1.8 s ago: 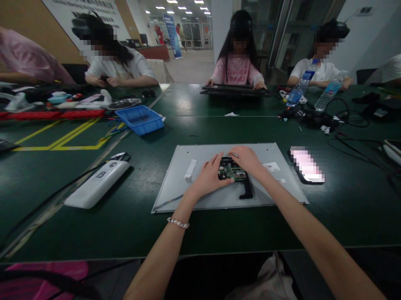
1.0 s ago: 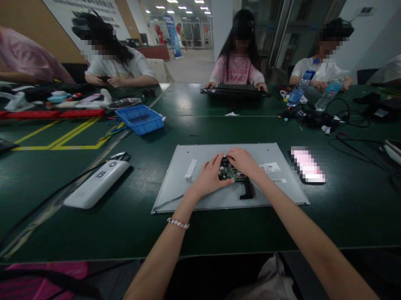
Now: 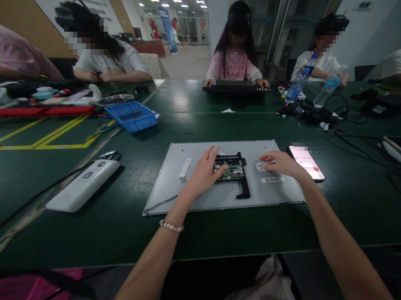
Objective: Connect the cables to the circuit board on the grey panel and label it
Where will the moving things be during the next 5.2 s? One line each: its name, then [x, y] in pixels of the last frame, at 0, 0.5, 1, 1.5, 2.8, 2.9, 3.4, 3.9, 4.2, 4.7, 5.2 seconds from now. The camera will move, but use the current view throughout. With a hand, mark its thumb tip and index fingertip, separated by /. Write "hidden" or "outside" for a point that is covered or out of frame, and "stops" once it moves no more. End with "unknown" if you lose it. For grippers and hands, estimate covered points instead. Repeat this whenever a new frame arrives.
small white tape piece: [221, 154] [221, 154] [221, 154] [221, 154] [226, 151] [225, 151] [226, 153] [227, 155] [228, 156] [234, 154] [234, 154]
left hand: [225, 167]/[220, 148] [222, 155]/[224, 156] [223, 147]/[224, 150] [221, 150]/[220, 145] [226, 180]/[220, 151] [226, 180]/[221, 151] [226, 179]/[219, 151] [224, 180]/[218, 151] [225, 180]/[219, 150] [230, 180]/[232, 156] [234, 175]/[241, 163]
right hand: [265, 166]/[260, 160] [267, 165]/[264, 165] [268, 163]/[265, 163] [269, 160]/[266, 160] [228, 150]/[227, 151] [227, 149]/[227, 151] [238, 151]/[237, 154] [236, 157]/[234, 159] [234, 156]/[232, 156] [266, 163]/[259, 157] [260, 166]/[259, 164]

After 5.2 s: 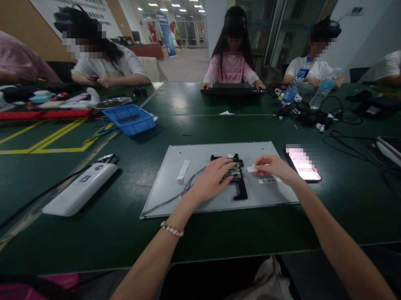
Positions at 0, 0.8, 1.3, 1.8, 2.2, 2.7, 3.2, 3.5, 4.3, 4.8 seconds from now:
long white tape strip: [183, 170] [183, 170] [183, 170] [183, 170] [178, 172] [172, 167] [191, 185] [191, 184] [193, 187] [193, 187]
small white tape piece: [251, 169] [245, 171] [244, 171] [247, 174] stops
left hand: [231, 177]/[238, 165] [240, 180]/[245, 176] [233, 174]/[239, 164] [186, 167]/[189, 161] [181, 166]/[182, 163] [175, 162]/[176, 162] [187, 174]/[189, 174] [189, 175]/[189, 173] [191, 186]/[194, 181] [196, 190]/[194, 178]
right hand: [257, 168]/[256, 166] [248, 173]/[246, 170] [250, 172]/[247, 172] [250, 171]/[246, 172] [250, 171]/[246, 172] [248, 168]/[240, 165] [214, 201]/[203, 186] [197, 220]/[191, 200] [192, 237]/[190, 202] [194, 251]/[193, 208]

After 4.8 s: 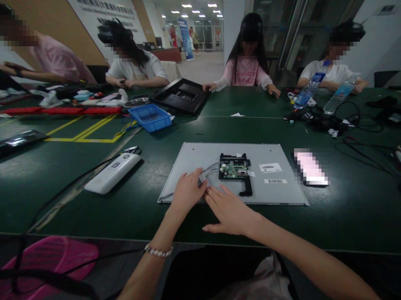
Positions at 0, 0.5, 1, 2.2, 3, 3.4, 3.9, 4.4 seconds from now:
long white tape strip: [203, 178] [203, 177] [200, 173] [193, 167] stops
small white tape piece: [239, 155] [239, 155] [239, 155] [249, 147] [259, 154] [259, 154] [258, 154] hidden
left hand: [205, 181]/[204, 171] [206, 180]/[207, 173] [202, 184]/[206, 183] [189, 178]/[193, 177] [224, 156]/[225, 147] [232, 173]/[227, 146] [229, 177]/[228, 147] [230, 178]/[227, 147]
right hand: [202, 230]/[202, 195] [257, 169]/[254, 166] [257, 171]/[257, 171] [251, 148]/[248, 149] [266, 168]/[262, 165] [272, 162]/[270, 162] [263, 157]/[257, 157] [243, 150]/[241, 150]

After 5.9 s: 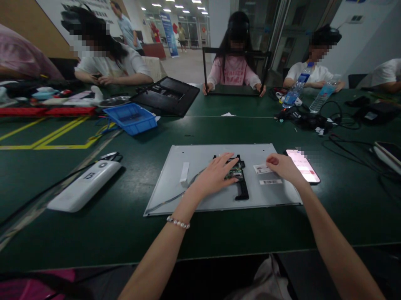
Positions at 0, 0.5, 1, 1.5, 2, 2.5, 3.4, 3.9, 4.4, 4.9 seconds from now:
long white tape strip: [184, 172] [184, 172] [184, 172] [184, 172] [186, 172] [185, 167] [195, 182] stops
left hand: [236, 179]/[240, 160] [239, 176]/[245, 167] [241, 180]/[247, 177] [234, 171]/[241, 162] [188, 170]/[191, 162] [181, 163]/[182, 163] [194, 190]/[195, 184] [195, 187]/[196, 183] [199, 185]/[196, 177] [205, 190]/[205, 180]
right hand: [267, 164]/[265, 162] [252, 173]/[249, 172] [249, 175]/[246, 173] [254, 170]/[250, 170] [249, 175]/[244, 175] [250, 171]/[244, 170] [203, 200]/[198, 190] [202, 224]/[198, 191] [234, 187]/[227, 175] [250, 178]/[246, 173]

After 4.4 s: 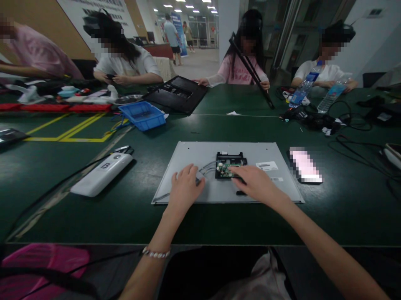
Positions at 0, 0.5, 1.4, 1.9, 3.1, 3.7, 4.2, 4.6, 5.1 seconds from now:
long white tape strip: [200, 176] [200, 174] [190, 164] stops
small white tape piece: [224, 153] [224, 153] [224, 153] [223, 152] [252, 152] [252, 152] [252, 153] [251, 151] hidden
left hand: [202, 178]/[199, 170] [206, 182]/[207, 173] [187, 174]/[193, 171] [187, 175]/[190, 170] [216, 156]/[219, 144] [227, 174]/[226, 150] [227, 176]/[225, 148] stops
right hand: [234, 181]/[228, 169] [250, 174]/[247, 169] [265, 161]/[261, 157] [225, 155]/[223, 153] [262, 165]/[259, 160] [263, 160]/[261, 160] [254, 157]/[252, 154] [253, 151]/[250, 153] [227, 152]/[227, 155]

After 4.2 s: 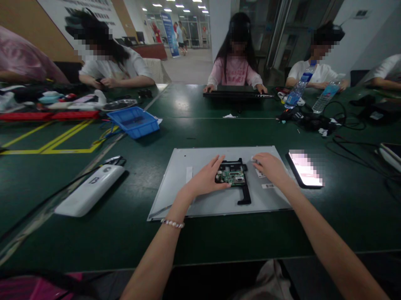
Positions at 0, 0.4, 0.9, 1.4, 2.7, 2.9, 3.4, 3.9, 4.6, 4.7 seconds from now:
small white tape piece: [253, 159] [252, 157] hidden hidden [224, 159] stops
left hand: [229, 186]/[225, 156] [228, 186]/[225, 156] [228, 187]/[224, 155] [228, 187]/[224, 156] [238, 183]/[243, 167] [240, 182]/[243, 168] [244, 184]/[250, 179] [244, 185]/[251, 180] [191, 171]/[193, 162] [190, 175]/[193, 165]
right hand: [255, 163]/[253, 160] [254, 158]/[251, 159] [227, 160]/[227, 162] [227, 161]/[226, 162] [267, 169]/[263, 165] [258, 173]/[255, 172] [252, 177]/[250, 176] [253, 179]/[251, 180] [254, 174]/[249, 174] [252, 176]/[246, 176]

